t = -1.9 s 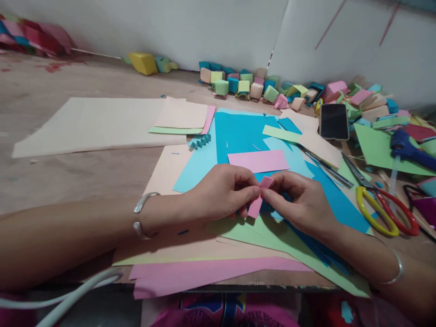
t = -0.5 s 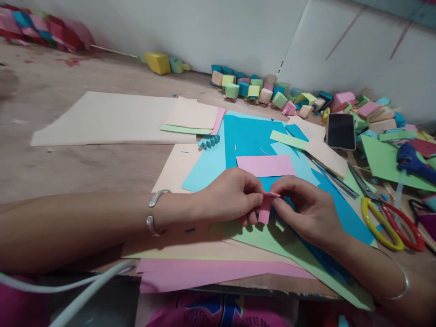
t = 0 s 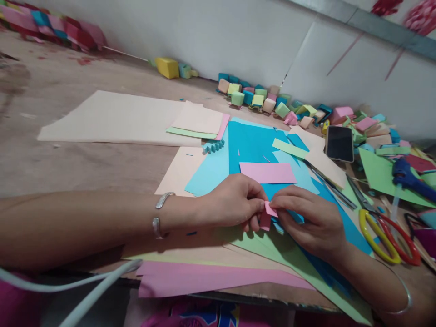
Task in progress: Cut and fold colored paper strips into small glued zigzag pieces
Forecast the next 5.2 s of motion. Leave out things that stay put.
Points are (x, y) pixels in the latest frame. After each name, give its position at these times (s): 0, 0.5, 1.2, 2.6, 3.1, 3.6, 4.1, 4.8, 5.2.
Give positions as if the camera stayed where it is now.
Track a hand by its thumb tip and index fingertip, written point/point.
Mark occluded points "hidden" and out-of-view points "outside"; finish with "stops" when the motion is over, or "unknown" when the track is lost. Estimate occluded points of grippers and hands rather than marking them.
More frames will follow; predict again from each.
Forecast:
small pink paper strip: (268, 214) (268, 217) (265, 216) (273, 200) (278, 203) stops
left hand: (268, 207)/(270, 219) (274, 209)/(273, 220) (270, 212)/(262, 225) (273, 204)/(273, 201) (277, 206)/(272, 213) (268, 203)/(267, 212) (270, 206)/(266, 213) stops
right hand: (280, 209)/(271, 211) (282, 212)/(268, 213) (272, 211)/(274, 221) (286, 201)/(281, 206) (285, 201)/(279, 208) (284, 206)/(278, 206) (282, 208)/(275, 207) (279, 207)/(272, 214) (283, 206)/(275, 215)

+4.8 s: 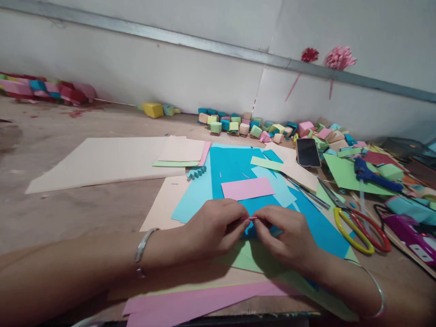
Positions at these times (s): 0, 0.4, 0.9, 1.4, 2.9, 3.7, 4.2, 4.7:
small pink paper strip: (252, 218) (254, 217) (254, 212) (257, 212) (252, 225) (247, 226) (248, 233) (249, 223)
left hand: (248, 221)/(245, 229) (248, 222)/(247, 230) (252, 225)/(250, 226) (257, 218)/(251, 214) (253, 221)/(251, 219) (253, 220)/(249, 211) (246, 230)/(256, 225) (253, 214)/(251, 208)
right hand: (257, 220)/(253, 228) (259, 218)/(254, 228) (255, 211)/(248, 217) (258, 211)/(252, 219) (257, 221)/(257, 223) (254, 217)/(251, 216) (255, 225)/(254, 234) (253, 214)/(255, 220)

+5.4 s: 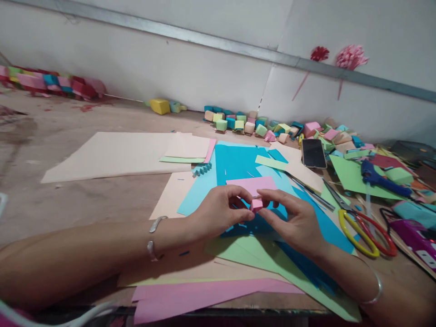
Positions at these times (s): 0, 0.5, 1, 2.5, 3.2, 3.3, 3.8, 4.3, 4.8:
small pink paper strip: (256, 205) (253, 208) (254, 210) (257, 213) (254, 215) (255, 213) (253, 209) (256, 215) (254, 227)
left hand: (254, 217)/(254, 208) (247, 215)/(247, 212) (248, 216)/(248, 211) (253, 217)/(253, 212) (263, 221)/(252, 206) (262, 222)/(256, 201) (262, 217)/(254, 217) (258, 219)/(256, 220) (257, 229)/(253, 235)
right hand: (262, 210)/(258, 195) (261, 215)/(254, 207) (261, 215)/(254, 210) (264, 208)/(257, 205) (264, 207)/(257, 208) (267, 206)/(260, 210) (269, 216)/(262, 205) (260, 217)/(258, 209) (259, 224)/(250, 213)

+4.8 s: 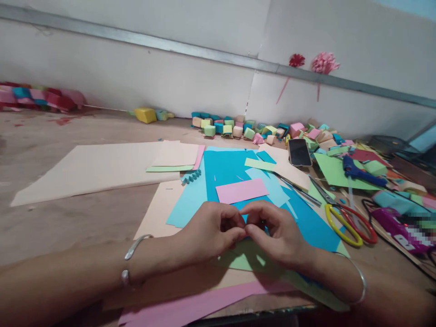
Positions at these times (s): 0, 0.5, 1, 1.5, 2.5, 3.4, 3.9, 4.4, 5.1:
small pink paper strip: (245, 231) (248, 213) (248, 217) (246, 228) (251, 199) (249, 209) (237, 200) (233, 192) (231, 196)
scissors with yellow and red handles: (339, 212) (339, 212) (339, 212) (339, 212) (339, 212) (339, 212) (330, 202) (371, 225) (282, 220)
left hand: (248, 233)/(244, 239) (250, 222)/(245, 206) (248, 221)/(247, 220) (259, 233)/(246, 235) (236, 206)/(242, 192) (246, 214)/(246, 218) (244, 201)/(239, 208) (240, 191)/(234, 198) (236, 192)/(234, 199)
right hand: (250, 227)/(241, 217) (255, 206)/(251, 205) (251, 210)/(247, 213) (250, 223)/(247, 223) (262, 196)/(259, 195) (253, 205)/(249, 199) (335, 207)/(331, 203) (371, 231)/(366, 205) (298, 235)/(274, 194)

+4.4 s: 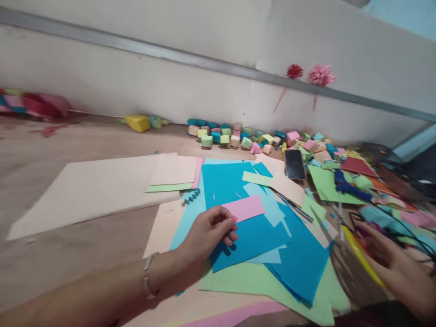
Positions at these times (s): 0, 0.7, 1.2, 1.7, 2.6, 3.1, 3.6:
small pink paper strip: (232, 219) (231, 225) (227, 231) (226, 231) (229, 230) (235, 223) hidden
scissors with yellow and red handles: (353, 238) (277, 239) (267, 248) (266, 249) (268, 252) (338, 238) (339, 238)
left hand: (239, 219)/(233, 224) (235, 222)/(233, 226) (235, 231)/(238, 233) (233, 235)/(239, 233) (239, 233)/(241, 237) (242, 229)/(239, 234) unknown
right hand: (352, 247)/(349, 221) (291, 256)/(270, 220) (274, 259)/(255, 227) (276, 260)/(256, 228) (274, 260)/(258, 234) (341, 243)/(345, 225) (345, 236)/(342, 223)

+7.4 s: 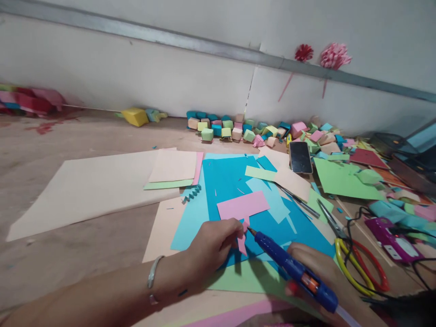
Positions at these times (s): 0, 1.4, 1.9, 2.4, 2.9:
small pink paper strip: (243, 236) (245, 230) (245, 229) (250, 228) (259, 248)
blue hot glue gun: (294, 268) (337, 256) (319, 237) (313, 227) (281, 234)
left hand: (237, 233)/(241, 242) (234, 233)/(238, 237) (244, 230)/(245, 228) (244, 232)/(252, 239) (253, 252)/(261, 254)
right hand: (282, 278)/(296, 283) (303, 261)/(312, 267) (287, 248)/(297, 251) (286, 244)/(295, 244) (260, 251)/(268, 247)

